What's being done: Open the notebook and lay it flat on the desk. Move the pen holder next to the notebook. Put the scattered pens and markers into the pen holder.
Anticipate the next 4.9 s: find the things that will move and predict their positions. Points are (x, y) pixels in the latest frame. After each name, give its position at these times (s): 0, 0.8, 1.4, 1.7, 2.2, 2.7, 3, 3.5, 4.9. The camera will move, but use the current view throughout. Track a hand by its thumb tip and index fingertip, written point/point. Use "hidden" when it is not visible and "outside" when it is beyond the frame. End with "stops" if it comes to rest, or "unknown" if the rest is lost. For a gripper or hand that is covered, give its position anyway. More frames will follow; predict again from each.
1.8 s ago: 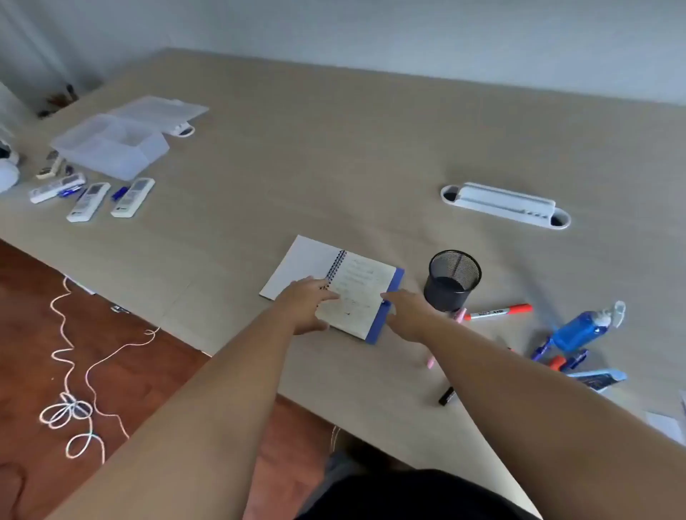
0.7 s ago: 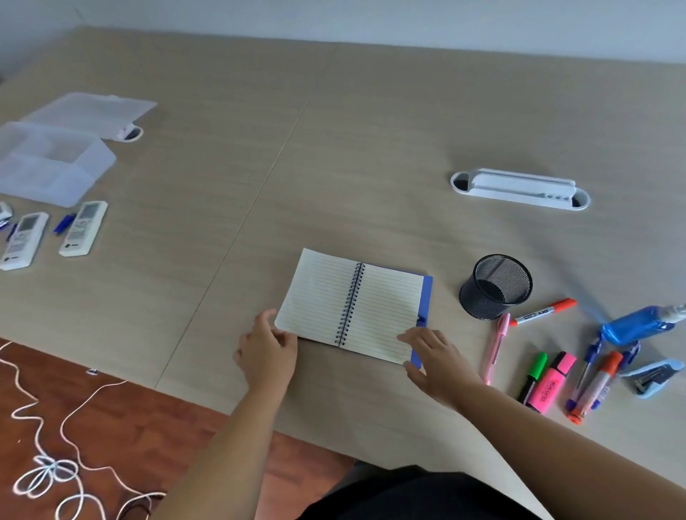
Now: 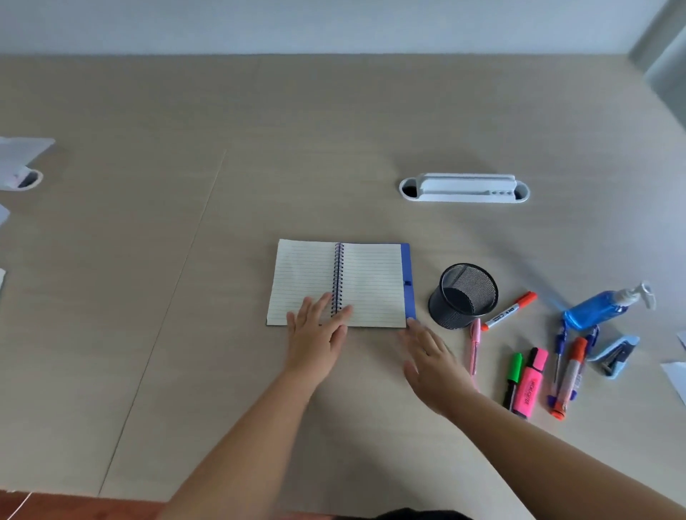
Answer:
spiral notebook with blue cover: (339, 284) (362, 229) (370, 230) stops
black mesh pen holder: (463, 296) (463, 296) (463, 296) (460, 284) (459, 197) (470, 246) (484, 274) stops
slim pink pen: (475, 347) (475, 347) (475, 347) (475, 347) (475, 347) (475, 347) (475, 347) (486, 357) (639, 260)
thin white marker with orange cap: (509, 311) (509, 311) (509, 311) (509, 311) (509, 311) (509, 311) (509, 311) (513, 323) (650, 266)
pink highlighter: (530, 383) (530, 383) (530, 383) (530, 383) (530, 383) (530, 383) (530, 383) (530, 383) (570, 385)
left hand: (342, 327)/(349, 310) (361, 267)/(366, 252) (386, 308)/(373, 275) (405, 313)/(389, 280) (404, 314)/(388, 280) (405, 318)/(390, 283) (403, 317)/(393, 287) (469, 367)/(459, 367) (479, 402)/(470, 358)
right hand: (409, 370)/(406, 339) (404, 372)/(406, 338) (461, 334)/(510, 304) (440, 302)/(494, 258) (438, 205)/(479, 179) (445, 265)/(494, 231) (446, 294)/(500, 254) (514, 310)/(517, 307) (527, 367)/(537, 343)

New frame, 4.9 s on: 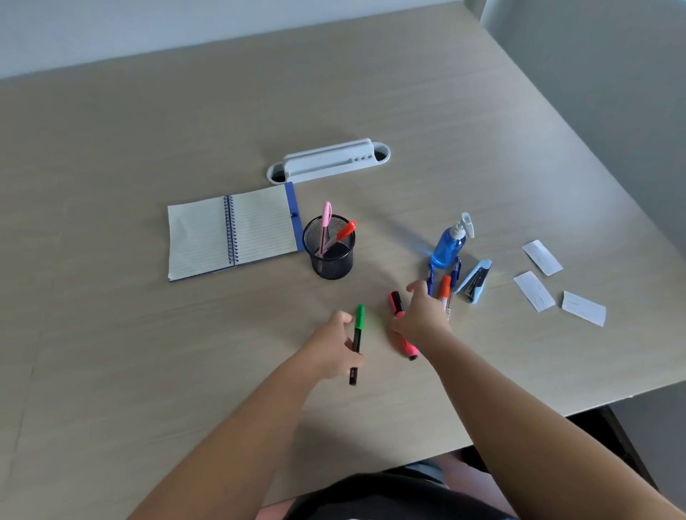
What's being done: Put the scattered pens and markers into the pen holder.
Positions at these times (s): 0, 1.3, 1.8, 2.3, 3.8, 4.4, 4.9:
black mesh pen holder: (330, 248) (330, 248) (330, 248) (330, 248) (330, 248) (330, 248) (328, 229)
black marker with green cap: (357, 343) (331, 150) stops
pink highlighter: (403, 326) (316, 161) stops
blue ballpoint pen: (431, 280) (431, 292) (353, 267) (303, 220) (294, 156) stops
thick marker with orange cap: (445, 295) (445, 295) (427, 310) (371, 227) (324, 153) stops
blue ballpoint pen: (456, 277) (456, 277) (456, 277) (456, 277) (295, 243) (326, 175) (326, 175)
light blue stapler: (475, 280) (475, 280) (475, 280) (475, 280) (401, 298) (347, 257) (343, 170)
left hand: (360, 361)/(352, 324) (432, 306)/(430, 303) (351, 288)/(353, 260) (317, 235)/(298, 194) (328, 253)/(328, 248) (297, 256)/(283, 226) (316, 239)/(314, 215)
right hand: (400, 316)/(408, 292) (442, 302)/(453, 307) (421, 301)/(440, 276) (374, 225)/(385, 196) (400, 294)/(402, 283) (342, 261)/(359, 255) (337, 250)/(348, 224)

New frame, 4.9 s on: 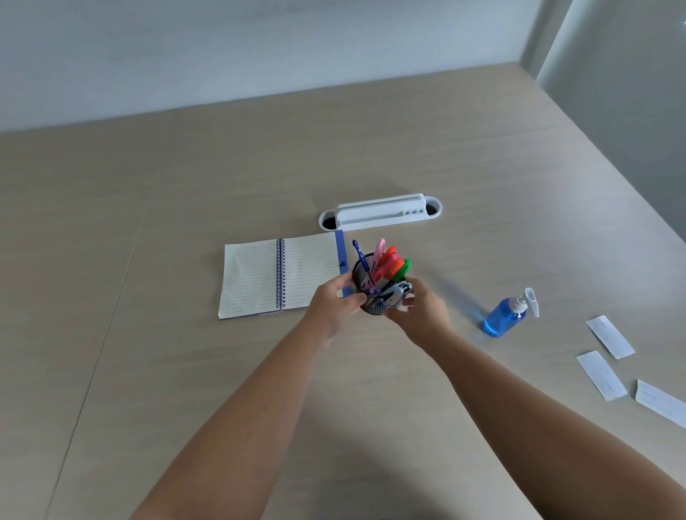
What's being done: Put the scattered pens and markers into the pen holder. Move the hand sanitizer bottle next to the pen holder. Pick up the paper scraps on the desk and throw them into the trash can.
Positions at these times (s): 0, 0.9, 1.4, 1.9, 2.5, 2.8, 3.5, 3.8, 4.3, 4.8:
black mesh pen holder: (378, 287) (369, 234) stops
blue hand sanitizer pump bottle: (506, 315) (506, 315) (508, 313) (432, 237) (412, 216) stops
white paper scrap: (610, 336) (610, 336) (610, 336) (610, 336) (610, 336) (610, 336) (610, 336) (610, 336) (610, 336) (624, 345)
white paper scrap: (601, 375) (601, 375) (601, 375) (601, 375) (601, 375) (601, 375) (639, 381) (637, 373) (643, 338) (648, 346)
white paper scrap: (661, 403) (661, 403) (661, 403) (661, 403) (661, 403) (661, 403) (658, 398) (654, 400) (645, 411) (643, 413)
left hand: (367, 297)/(366, 271) (362, 272)/(354, 246) (409, 339)/(389, 304) (407, 340)/(390, 304) (408, 341)/(391, 304) (412, 344)/(407, 315) (624, 401)/(587, 342) (610, 387)/(593, 348) (617, 356)/(605, 325) (613, 357)/(618, 330)
right hand: (386, 309)/(399, 283) (393, 279)/(405, 250) (479, 326)/(520, 306) (421, 247)/(434, 227) (403, 233)/(420, 208) (523, 291)/(513, 282) (645, 397)/outside (645, 404)/(672, 389) (643, 408)/(674, 423) (643, 407)/(670, 422)

